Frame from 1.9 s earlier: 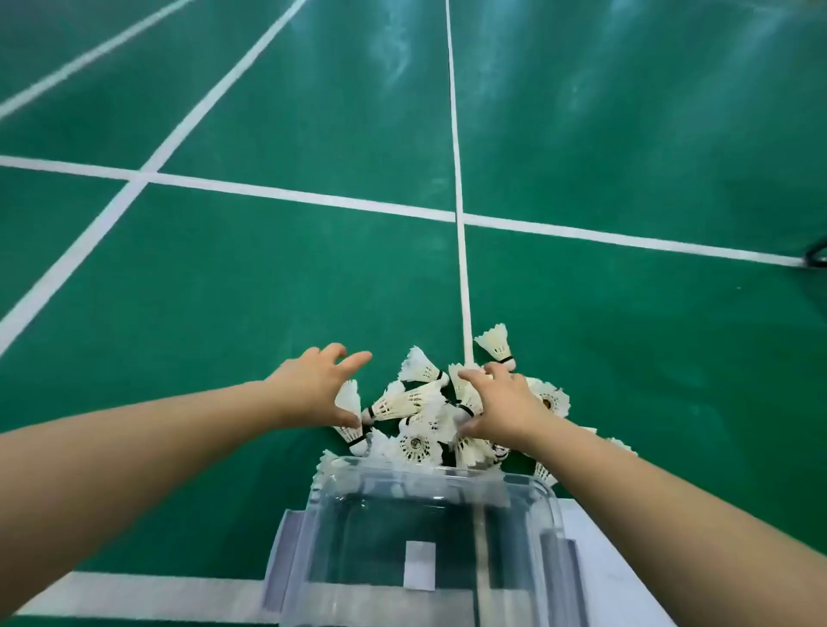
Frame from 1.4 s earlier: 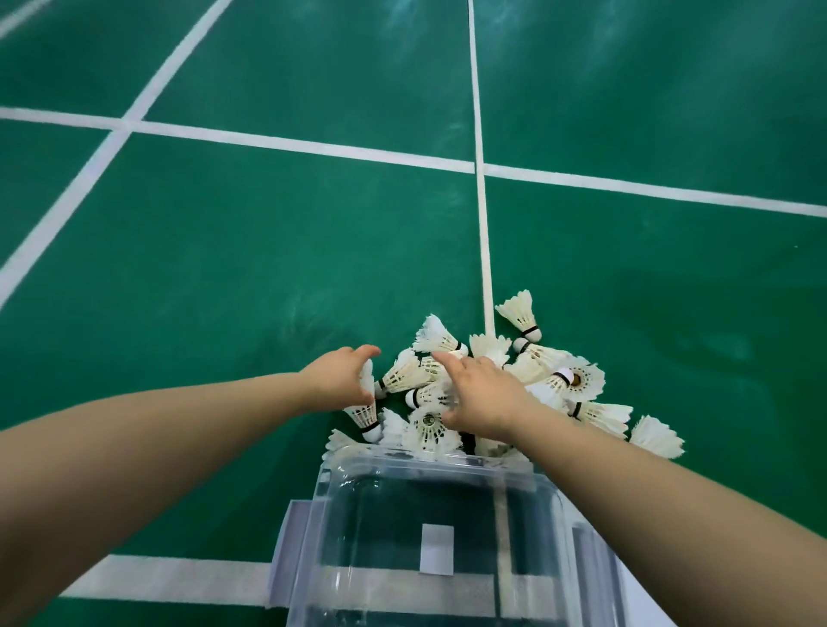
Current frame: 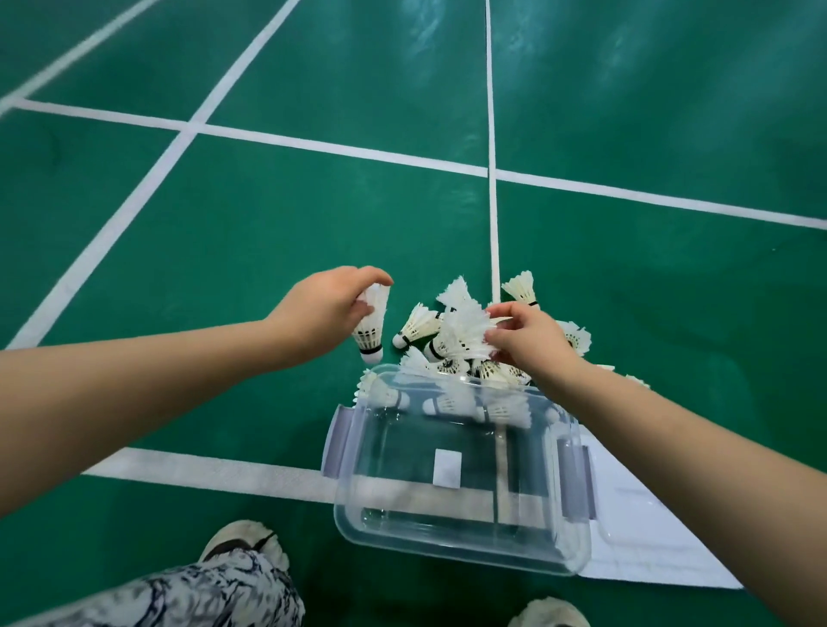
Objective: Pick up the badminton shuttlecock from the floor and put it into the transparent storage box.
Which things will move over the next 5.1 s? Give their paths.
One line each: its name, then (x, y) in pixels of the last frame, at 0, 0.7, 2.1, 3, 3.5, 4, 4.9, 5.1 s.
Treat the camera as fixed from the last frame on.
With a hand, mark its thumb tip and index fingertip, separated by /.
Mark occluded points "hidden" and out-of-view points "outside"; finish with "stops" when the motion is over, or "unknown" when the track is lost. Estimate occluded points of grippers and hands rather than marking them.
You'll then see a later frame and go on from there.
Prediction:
white shuttlecock with ragged feathers: (459, 336) (409, 431) (400, 432) stops
white shuttlecock with black band: (370, 337) (370, 342) (467, 432) (475, 439) (427, 434) stops
white shuttlecock with black band: (375, 304) (370, 309) (476, 392) (443, 375) (416, 364) (415, 382) (471, 440) (463, 436)
left hand: (371, 299)/(388, 274) (364, 312)/(379, 288) (471, 399)/(480, 386) (445, 362)/(449, 351) (417, 352)/(419, 340) (417, 373)/(430, 356) (452, 400)/(462, 371) (437, 370)/(440, 359)
right hand: (489, 335)/(482, 316) (436, 458)/(429, 434) (466, 410)/(485, 375) (486, 429)/(491, 444) (438, 445)/(439, 446) (443, 420)/(452, 416) (489, 429)/(489, 444) (482, 421)/(479, 434)

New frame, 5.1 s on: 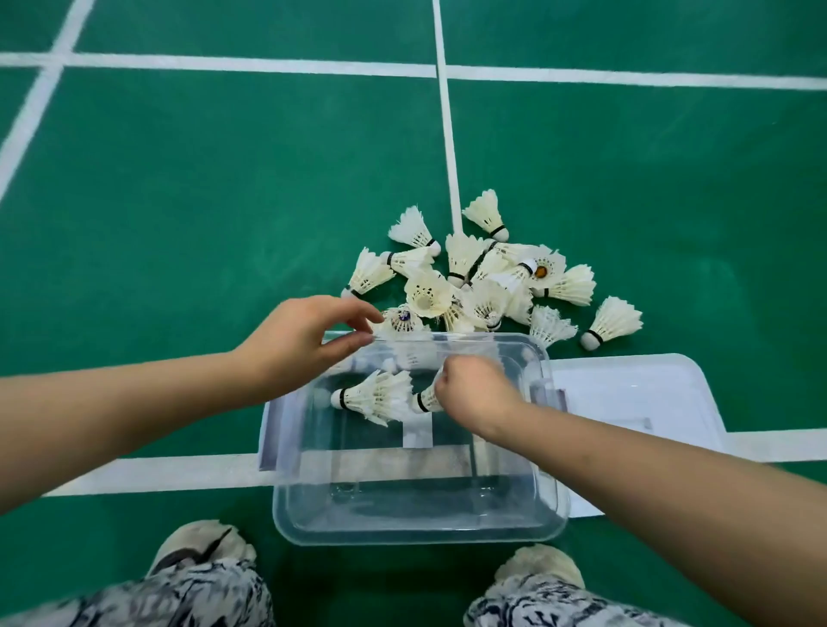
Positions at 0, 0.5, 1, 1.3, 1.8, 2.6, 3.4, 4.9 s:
white feather shuttlecock: (485, 305) (485, 305) (485, 305) (490, 303) (498, 300) (524, 257) (444, 399) (438, 401)
cream feather shuttlecock: (428, 293) (428, 293) (428, 293) (428, 293) (442, 292) (426, 256) (381, 327) (504, 367)
left hand: (378, 336)/(384, 319) (371, 343)/(388, 296) (420, 399)/(438, 340) (486, 345)/(497, 314) (432, 311)/(449, 271) (414, 238)/(421, 223) (366, 306)/(386, 292) (472, 359)/(492, 333)
right hand: (450, 378)/(448, 392) (434, 409)/(427, 394) (448, 406)/(435, 390) (512, 306)/(490, 284) (515, 298)/(487, 290) (525, 260)/(525, 273) (458, 393)/(449, 402) (497, 369)/(498, 374)

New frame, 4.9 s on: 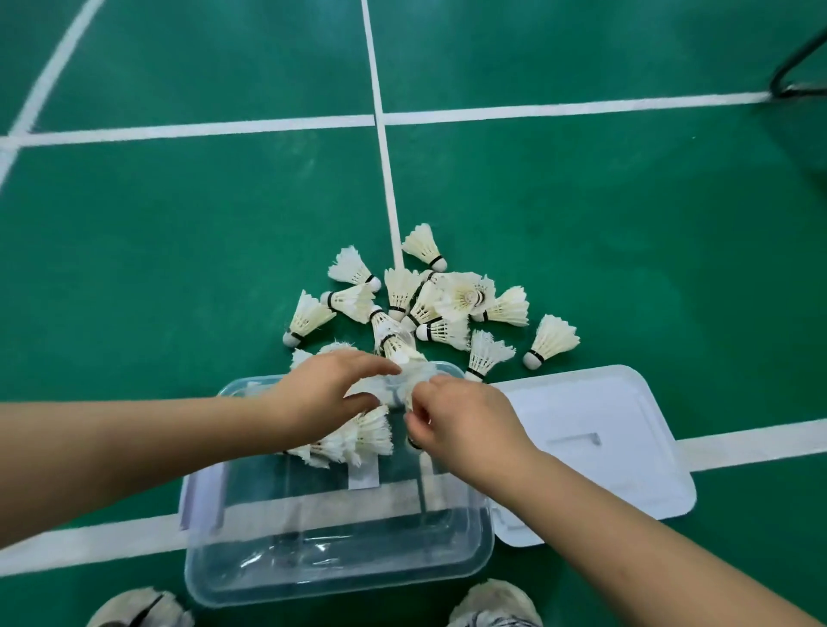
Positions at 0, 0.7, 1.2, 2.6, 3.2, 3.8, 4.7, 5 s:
cream feather shuttlecock: (416, 394) (387, 424) (394, 428) (397, 437) stops
cream nested shuttlecocks: (393, 337) (393, 337) (393, 337) (374, 317) (380, 291) (367, 382) (337, 511) (316, 515)
white shuttlecock with frayed feathers: hidden hidden hidden hidden hidden (335, 385) (293, 461) (292, 438)
left hand: (385, 389)/(406, 362) (338, 448)/(345, 424) (341, 479)/(358, 430) (305, 344)/(314, 301) (311, 337)/(316, 279) (315, 394)/(321, 367) (285, 494)/(292, 447) (284, 466)/(284, 421)
right hand: (406, 398)/(414, 403) (398, 394)/(396, 410) (411, 414)/(399, 413) (380, 306)/(377, 311) (387, 277)/(380, 281) (366, 363)/(339, 363) (347, 507)/(325, 490) (329, 519)/(324, 501)

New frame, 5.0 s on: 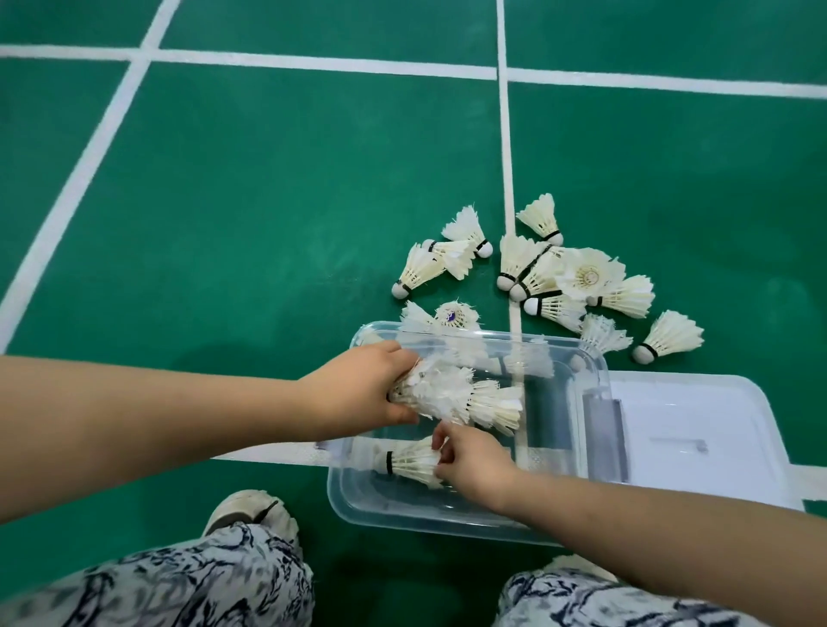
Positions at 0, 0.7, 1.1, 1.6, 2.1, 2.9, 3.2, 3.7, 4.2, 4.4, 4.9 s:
white shuttlecock with frayed feathers: (424, 387) (432, 423) (479, 435) (471, 460) (440, 456) stops
white shuttlecock with blue label: (455, 318) (455, 318) (455, 318) (455, 318) (455, 318) (455, 318) (465, 304) (465, 273) (514, 312) (520, 364) (490, 452)
white feather shuttlecock: (419, 321) (419, 321) (419, 321) (419, 321) (419, 321) (419, 321) (419, 321) (430, 315) (459, 289) (461, 343) (437, 380)
left hand: (423, 412)/(419, 369) (431, 452)/(428, 404) (484, 470)/(466, 426) (441, 428)/(441, 405) (434, 404)/(440, 400) (419, 288)/(417, 290) (423, 290)/(424, 297) (444, 296)/(444, 299) (462, 271)/(462, 269) (467, 327)/(483, 325) (443, 367)/(463, 355)
right hand: (435, 468)/(434, 451) (451, 461)/(465, 428) (493, 425)/(494, 433) (476, 450)/(480, 469) (448, 477)/(444, 468) (444, 290)/(443, 278) (450, 283)/(453, 298) (476, 265)/(463, 262) (540, 307)/(532, 297) (543, 360)/(543, 344) (508, 441)/(482, 423)

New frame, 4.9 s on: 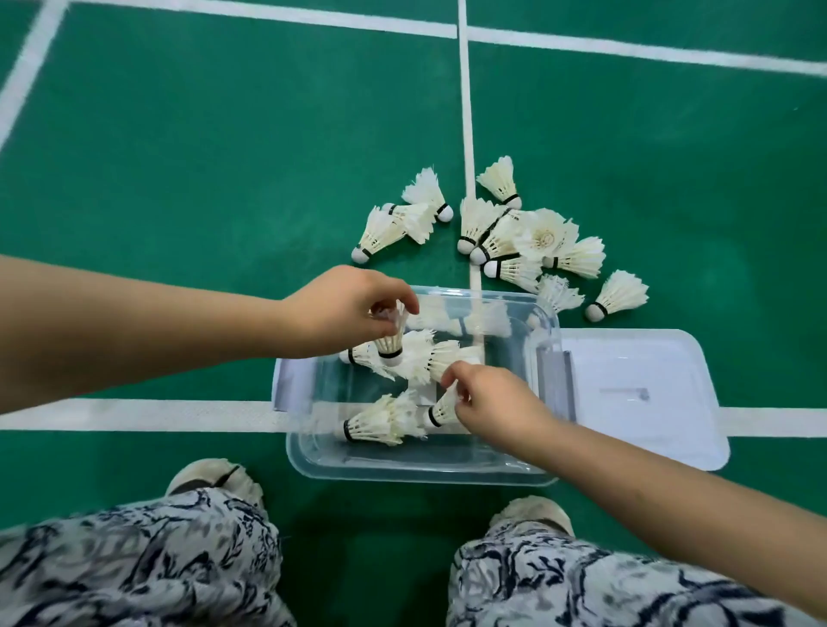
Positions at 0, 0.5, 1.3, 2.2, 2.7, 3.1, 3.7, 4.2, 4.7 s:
white shuttlecock with blue label: (446, 407) (428, 428) (426, 419) stops
white feather shuttlecock: (390, 336) (406, 352) (463, 376) (444, 423) (451, 417) stops
cream feather shuttlecock: (540, 234) (540, 234) (540, 234) (540, 234) (540, 234) (540, 234) (560, 210) (529, 308) (491, 391)
left hand: (396, 322)/(416, 310) (414, 335)/(440, 306) (467, 364)/(487, 332) (402, 429)/(425, 393) (435, 388)/(454, 348) (459, 225)/(470, 202) (458, 244)/(469, 226) (458, 324)/(463, 315) (406, 335)/(411, 339)
right hand: (462, 394)/(438, 380) (431, 440)/(426, 424) (467, 382)/(473, 365) (467, 420)/(460, 420) (463, 386)/(460, 383) (523, 249)/(513, 253) (551, 233)/(537, 229) (538, 295)/(550, 299) (493, 392)/(480, 387)

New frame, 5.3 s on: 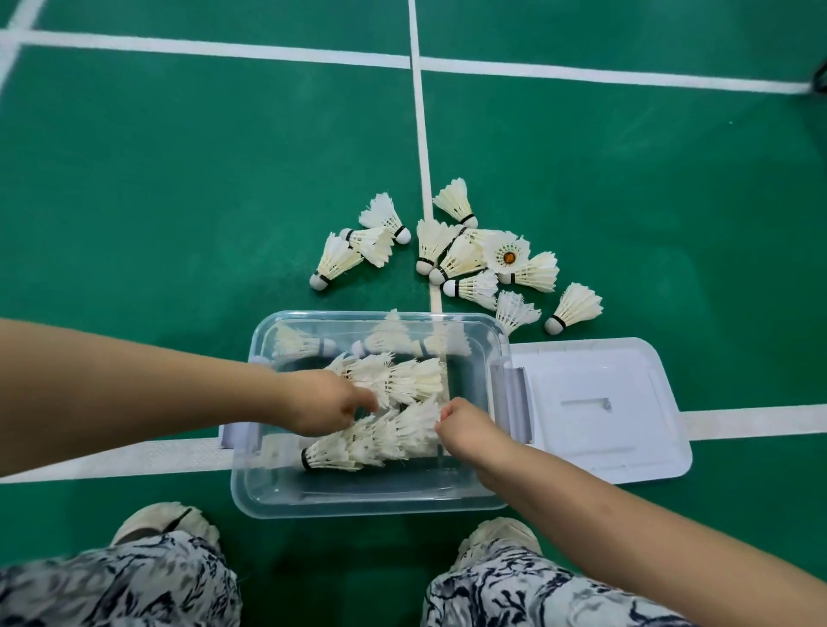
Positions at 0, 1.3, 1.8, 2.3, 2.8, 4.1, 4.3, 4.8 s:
cream feather shuttlecock: (429, 425) (440, 445) stops
cream shuttlecock with black band: (432, 244) (432, 244) (432, 244) (432, 244) (386, 243) (440, 408) (445, 409) (439, 469)
cream shuttlecock with black band: (459, 259) (459, 259) (459, 259) (432, 269) (425, 253) (431, 326) (437, 337) (457, 367)
left hand: (353, 415)/(377, 410) (395, 261)/(398, 232) (384, 268)/(386, 245) (376, 268)/(378, 245) (378, 225)/(380, 202) (428, 406)/(421, 415) (436, 408)/(418, 411) (433, 357)/(426, 315)
right hand: (447, 424)/(441, 425) (494, 262)/(499, 237) (436, 245)/(455, 219) (430, 241)/(432, 239) (403, 216)/(401, 214) (426, 298)/(418, 266) (430, 308)/(422, 287) (439, 334)/(426, 336)

